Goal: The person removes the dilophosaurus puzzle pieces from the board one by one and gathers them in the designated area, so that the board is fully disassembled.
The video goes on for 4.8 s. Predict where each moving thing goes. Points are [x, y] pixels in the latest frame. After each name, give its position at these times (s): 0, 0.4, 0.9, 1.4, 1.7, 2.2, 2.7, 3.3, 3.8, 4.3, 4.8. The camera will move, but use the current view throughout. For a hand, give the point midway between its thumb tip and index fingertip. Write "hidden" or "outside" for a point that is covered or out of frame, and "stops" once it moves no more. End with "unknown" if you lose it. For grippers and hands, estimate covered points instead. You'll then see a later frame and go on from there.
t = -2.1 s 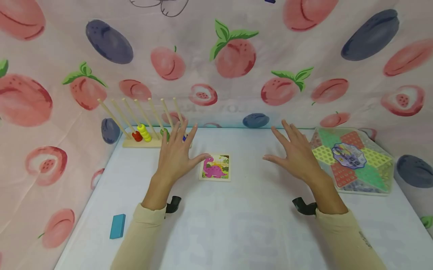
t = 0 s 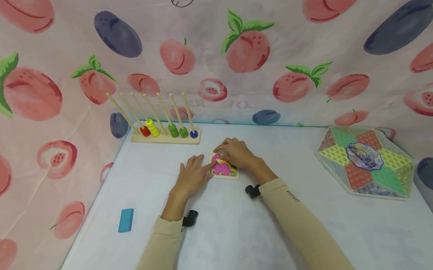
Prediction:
puzzle piece with pink dinosaur head: [217, 156] [217, 156] [216, 157] [216, 157] [216, 157] [216, 156] [216, 155] [220, 153] [237, 144] [246, 150] [252, 154]
right hand: [218, 155] [216, 156] [217, 157] [217, 156] [217, 157] [216, 155] [216, 155] [220, 152] [235, 143] [245, 147] [251, 153]

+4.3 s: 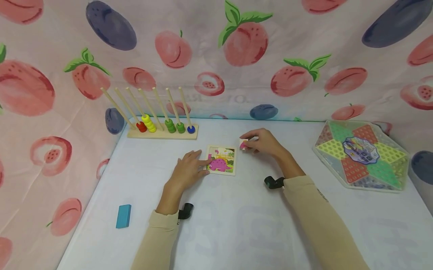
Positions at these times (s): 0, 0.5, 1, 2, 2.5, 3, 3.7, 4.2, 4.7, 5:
right hand: [243, 142] [249, 148] [250, 149] [250, 149] [250, 149] [250, 149] [247, 144] [230, 148] [219, 150] [217, 153]

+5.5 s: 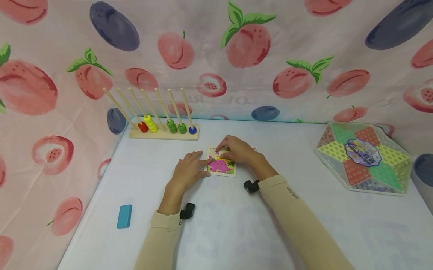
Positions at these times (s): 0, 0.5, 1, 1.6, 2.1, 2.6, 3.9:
pale puzzle piece with pink spot: [222, 152] [222, 152] [222, 152] [222, 151] [222, 151] [223, 150] [232, 142]
right hand: [219, 155] [219, 155] [219, 154] [219, 154] [219, 153] [221, 153] [229, 142]

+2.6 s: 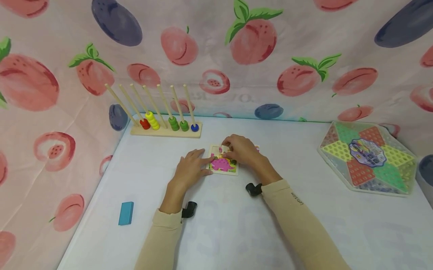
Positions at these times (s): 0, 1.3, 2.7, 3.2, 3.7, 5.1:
pale puzzle piece with pink spot: [225, 149] [235, 141] [271, 147] [268, 149] stops
right hand: [223, 151] [232, 140] [274, 147] [272, 149] stops

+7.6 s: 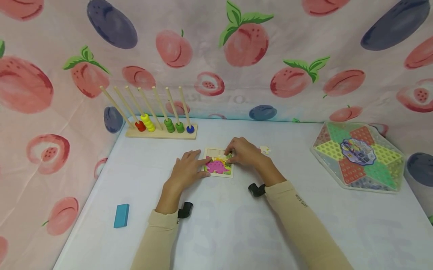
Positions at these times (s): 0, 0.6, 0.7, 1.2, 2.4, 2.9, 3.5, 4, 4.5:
puzzle piece with green foliage: [229, 155] [229, 155] [229, 155] [229, 154] [260, 135] [283, 140] [283, 149] stops
right hand: [227, 160] [227, 159] [227, 159] [226, 159] [258, 136] [282, 141] [283, 149] stops

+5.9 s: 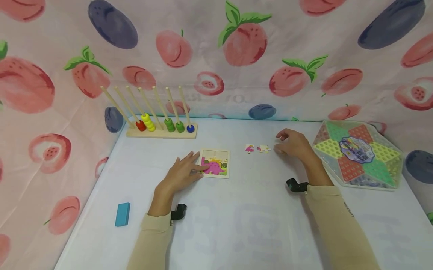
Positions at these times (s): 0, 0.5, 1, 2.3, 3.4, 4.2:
puzzle piece with pink dinosaur neck: [206, 161] [206, 161] [206, 161] [206, 161] [222, 144] [249, 158]
right hand: [276, 142] [235, 145] [212, 157] [210, 161] [225, 150] [252, 159]

